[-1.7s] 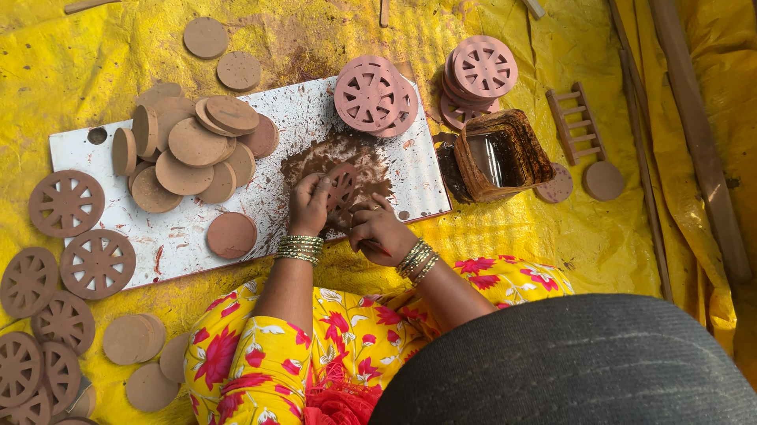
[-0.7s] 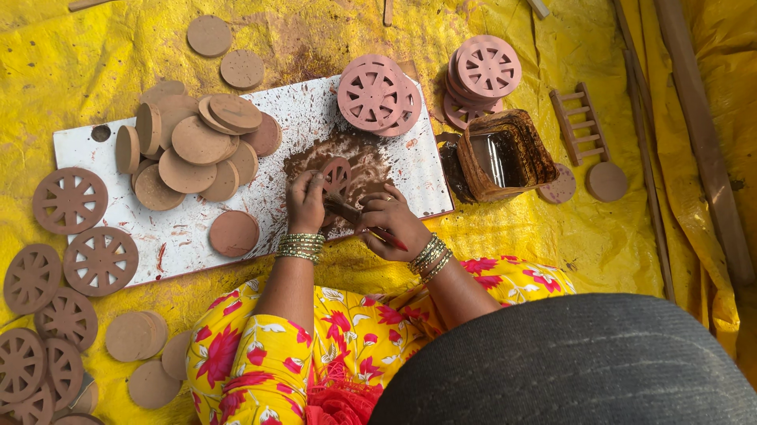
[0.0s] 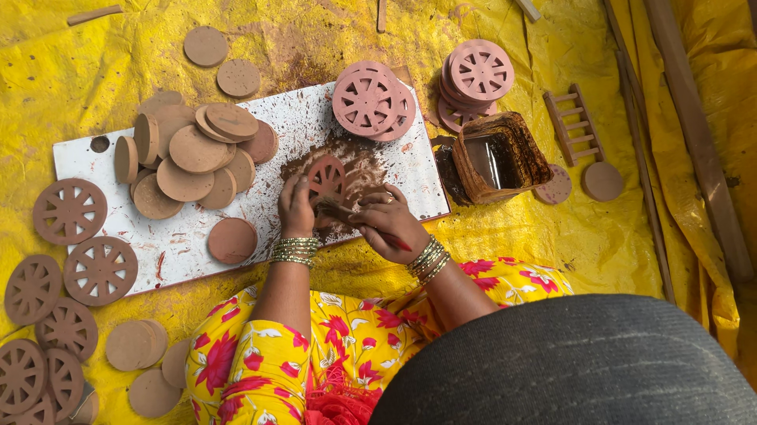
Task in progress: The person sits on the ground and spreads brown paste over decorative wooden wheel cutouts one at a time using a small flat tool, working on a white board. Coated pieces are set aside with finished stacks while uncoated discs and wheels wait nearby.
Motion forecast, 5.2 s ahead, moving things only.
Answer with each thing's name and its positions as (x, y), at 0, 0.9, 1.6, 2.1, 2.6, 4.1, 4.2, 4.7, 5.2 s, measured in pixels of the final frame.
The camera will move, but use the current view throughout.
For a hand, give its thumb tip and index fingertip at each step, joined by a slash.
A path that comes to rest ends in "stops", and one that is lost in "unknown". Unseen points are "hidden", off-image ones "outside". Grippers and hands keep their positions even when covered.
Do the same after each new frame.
red-handled paintbrush: (363, 224) (368, 228) (377, 206) (377, 216) (373, 219) (367, 231) (362, 233) (359, 237) (367, 221)
left hand: (302, 177)/(311, 176) (311, 178)/(318, 181) (328, 188)/(324, 169) (320, 189)/(311, 174) (319, 185)/(309, 171) (333, 172)/(331, 162) (327, 167)/(327, 157) (324, 173)/(323, 164) (319, 175)/(320, 166)
right hand: (366, 231)/(354, 221) (364, 232)/(354, 226) (375, 211)/(369, 204) (379, 219)/(375, 212) (373, 224)/(368, 206) (366, 236)/(362, 226) (359, 241)/(354, 230) (358, 246)/(350, 235) (367, 228)/(362, 218)

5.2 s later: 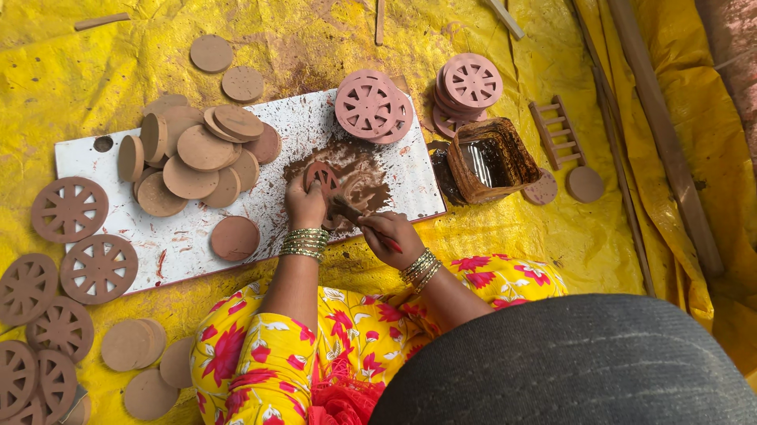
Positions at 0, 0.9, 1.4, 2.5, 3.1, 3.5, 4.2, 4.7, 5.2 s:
red-handled paintbrush: (364, 223) (367, 222) (359, 218) (367, 210) (347, 233) (360, 224) (352, 228) (351, 226) (355, 222)
left hand: (316, 181)/(316, 172) (311, 180)/(309, 167) (314, 181)/(312, 168) (333, 201)/(341, 170) (309, 191)/(309, 174) (314, 191)/(313, 165) (313, 197)/(317, 175) stops
right hand: (364, 230)/(360, 220) (365, 227)/(363, 220) (357, 223)/(355, 216) (368, 221)/(364, 211) (350, 248)/(343, 239) (356, 223)/(358, 220) (349, 233)/(347, 223) (349, 233)/(349, 224) (355, 229)/(353, 222)

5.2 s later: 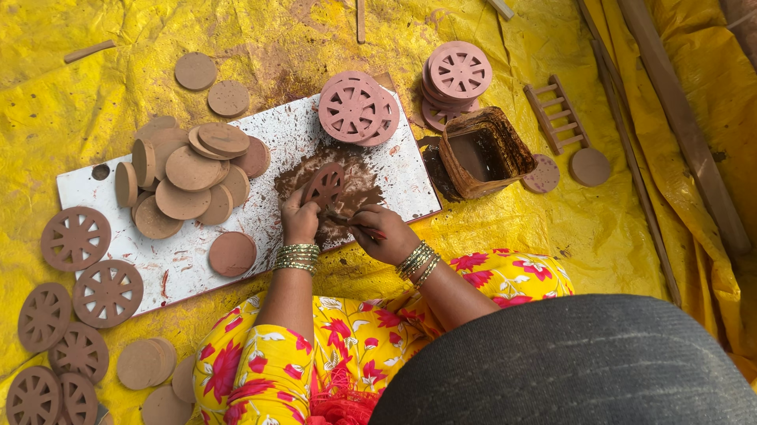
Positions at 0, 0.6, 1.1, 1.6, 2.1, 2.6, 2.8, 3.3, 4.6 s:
brown spoked wooden wheel: (324, 189) (325, 191) (329, 192) (328, 192) (330, 191) (322, 193) (323, 192) (320, 199) (319, 207)
red-handled paintbrush: (354, 226) (353, 227) (352, 230) (352, 230) (355, 222) (351, 224) (355, 224) (370, 214) (359, 216)
left hand: (315, 204)/(316, 182) (314, 202)/(317, 180) (315, 204)/(319, 185) (316, 203)/(319, 184) (320, 206)/(324, 183) (310, 203)/(311, 180) (313, 203)/(314, 178) (310, 199)/(303, 183) (301, 193)/(301, 189)
right hand: (354, 232)/(351, 226) (348, 232)/(349, 225) (344, 234)/(344, 227) (344, 232)/(346, 227) (345, 224)/(349, 220) (352, 227)/(354, 223) (352, 229)/(353, 223) (369, 217)/(371, 214) (357, 220)/(356, 212)

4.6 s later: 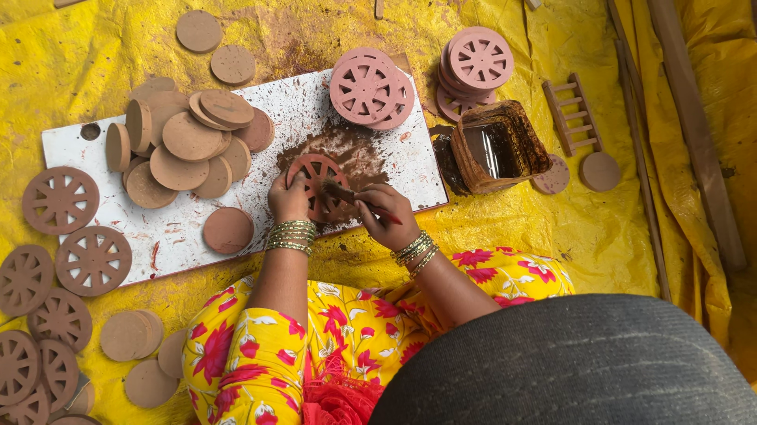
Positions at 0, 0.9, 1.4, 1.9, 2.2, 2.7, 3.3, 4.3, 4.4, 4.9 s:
red-handled paintbrush: (361, 202) (358, 218) (358, 216) (358, 213) (349, 226) (351, 230) (348, 229) (348, 236) (355, 233) (364, 222)
left hand: (300, 172)/(301, 168) (302, 180)/(302, 177) (315, 179)/(314, 175) (318, 176)/(317, 173) (312, 171)/(315, 172) (306, 173)/(305, 174) (299, 172)/(300, 172) (306, 170)/(303, 161) stops
right hand: (358, 205)/(358, 197) (353, 218)/(353, 213) (361, 225)/(360, 216) (361, 223)/(358, 217) (346, 235)/(345, 229) (364, 244)/(358, 245) (360, 242)/(351, 243) (358, 247)/(361, 252) (366, 243)/(370, 247) (370, 231)/(375, 236)

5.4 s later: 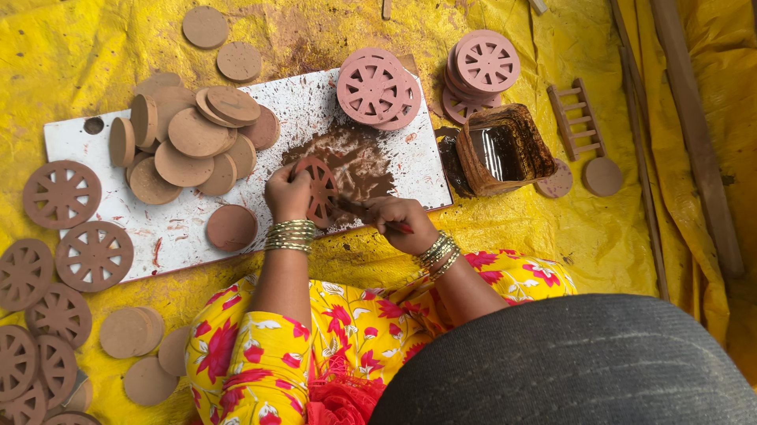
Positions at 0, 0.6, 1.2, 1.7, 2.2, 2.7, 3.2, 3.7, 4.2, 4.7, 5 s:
brown spoked wooden wheel: (315, 191) (348, 170) (325, 177) (323, 181) (321, 183) (321, 182) (318, 181) (317, 182) (318, 182) (320, 178) (323, 175)
red-handled paintbrush: (374, 216) (368, 216) (362, 215) (370, 215) (375, 211) (366, 211) (360, 214) (357, 220) (364, 215) (369, 200) (365, 193)
left hand: (304, 175)/(307, 169) (330, 179)/(321, 152) (318, 162)/(312, 154) (322, 175)/(316, 154) (318, 174)/(315, 154) (320, 174)/(313, 157) (313, 174)/(306, 155) (311, 175)/(305, 161) (313, 173)/(309, 157) (312, 165)/(307, 154) (318, 165)/(315, 157)
right hand: (375, 225)/(382, 229) (373, 228)/(377, 229) (369, 224)/(363, 204) (361, 216)/(363, 206) (366, 210)/(365, 200) (357, 211)/(356, 200) (348, 215)/(348, 204) (348, 224)/(345, 214) (357, 219)/(354, 210) (365, 202)/(359, 198) (359, 199)/(352, 199)

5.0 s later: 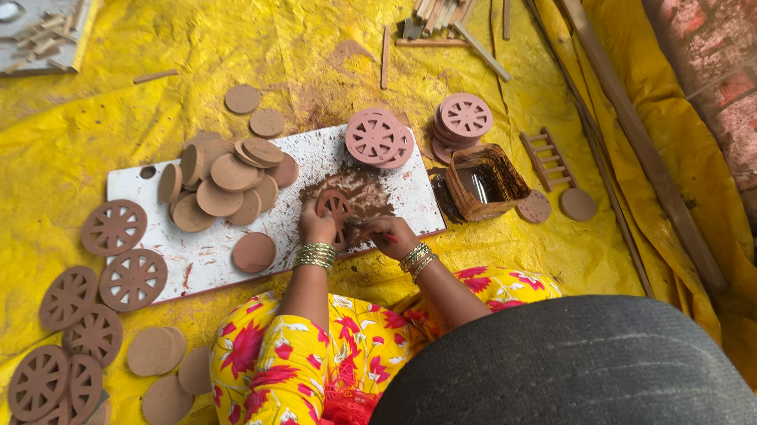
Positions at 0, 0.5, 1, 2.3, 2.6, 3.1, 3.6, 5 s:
brown spoked wooden wheel: (332, 217) (340, 215) (316, 208) (327, 215) (329, 222) (325, 221) (326, 214) (324, 233)
red-handled paintbrush: (370, 229) (385, 228) (439, 222) (381, 233) (374, 247) (357, 253) (366, 243) (370, 253)
left hand: (328, 208)/(325, 202) (335, 200)/(320, 186) (292, 197)/(291, 188) (324, 204)/(324, 199) (325, 206)/(326, 208) (318, 204)/(321, 209) (320, 208)/(318, 221) (312, 214)/(310, 226)
right hand: (365, 235)/(359, 234) (381, 228)/(376, 228) (427, 203)/(431, 195) (379, 232)/(379, 228) (375, 251)/(373, 243) (354, 257)/(351, 248) (366, 245)/(365, 236) (362, 251)/(358, 243)

